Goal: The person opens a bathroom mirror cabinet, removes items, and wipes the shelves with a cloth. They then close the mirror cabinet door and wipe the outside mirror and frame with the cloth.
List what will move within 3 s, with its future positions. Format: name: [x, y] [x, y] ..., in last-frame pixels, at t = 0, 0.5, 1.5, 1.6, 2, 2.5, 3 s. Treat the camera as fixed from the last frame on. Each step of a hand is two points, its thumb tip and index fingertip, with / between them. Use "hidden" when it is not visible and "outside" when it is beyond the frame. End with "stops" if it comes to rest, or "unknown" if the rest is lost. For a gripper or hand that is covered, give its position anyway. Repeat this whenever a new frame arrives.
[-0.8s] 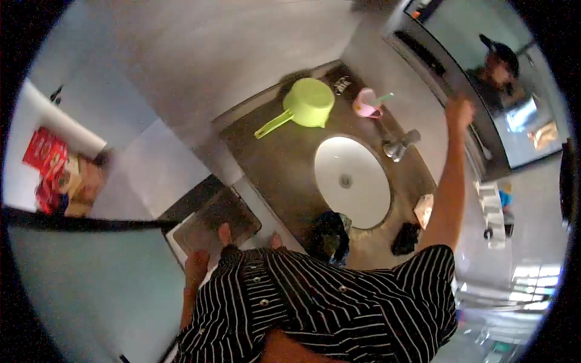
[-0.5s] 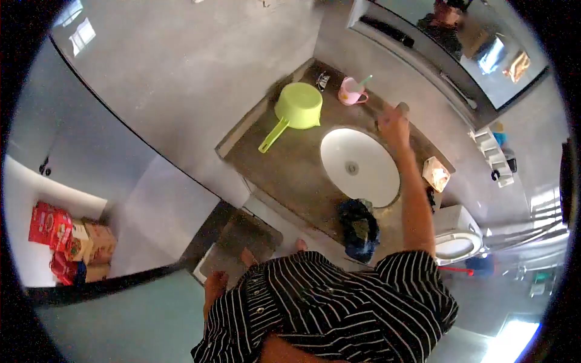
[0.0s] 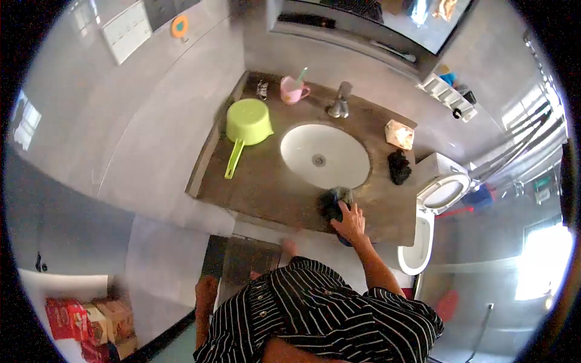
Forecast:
dark blue cleaning cloth: [337, 211] [409, 89] [403, 83] [386, 74] [283, 43] [350, 59] [418, 112]
left hand: [216, 283]/[216, 281] [240, 251]/[241, 252] [242, 247]/[241, 250] [241, 248]/[240, 251] [241, 254]/[240, 257] [244, 243]/[243, 246] [248, 243]/[245, 246]
right hand: [333, 219]/[344, 200] [415, 83]/[425, 79] [400, 75]/[405, 68] [381, 66]/[387, 59] [268, 40]/[274, 35] [344, 53]/[349, 48] [419, 101]/[422, 99]

